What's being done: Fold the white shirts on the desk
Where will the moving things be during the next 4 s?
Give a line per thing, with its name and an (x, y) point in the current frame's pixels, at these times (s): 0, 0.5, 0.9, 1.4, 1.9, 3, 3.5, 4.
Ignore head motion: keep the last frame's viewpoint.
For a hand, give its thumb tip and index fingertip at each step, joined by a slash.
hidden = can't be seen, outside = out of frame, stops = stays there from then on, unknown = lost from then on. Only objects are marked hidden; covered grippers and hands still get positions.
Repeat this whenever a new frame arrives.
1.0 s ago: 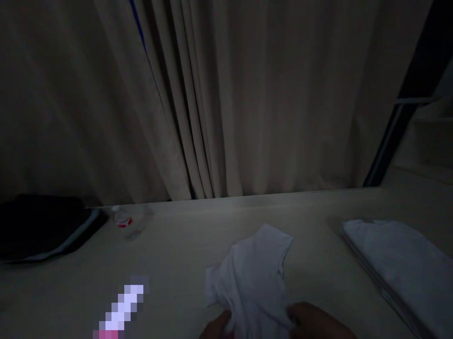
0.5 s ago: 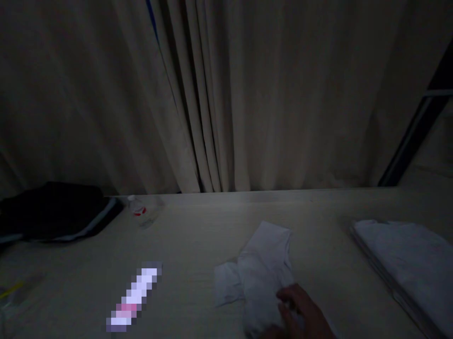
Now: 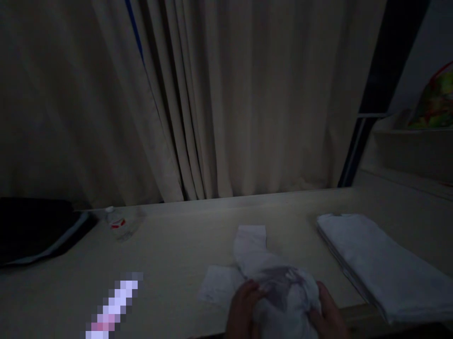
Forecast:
white collared shirt: (273, 294) (306, 312) (257, 300) (238, 315) (274, 289) (232, 253) (236, 268) (238, 249)
left hand: (262, 323)/(266, 296) (253, 293)/(254, 294) (229, 225)/(229, 232) (202, 290)/(217, 250) (221, 285)/(222, 290) (151, 203)/(130, 212) unknown
right hand: (304, 301)/(299, 279) (338, 269)/(325, 262) (291, 314)/(291, 283) (263, 272)/(255, 268) (289, 212)/(286, 215) (320, 182)/(319, 180) (350, 197)/(346, 195) (299, 197)/(307, 204)

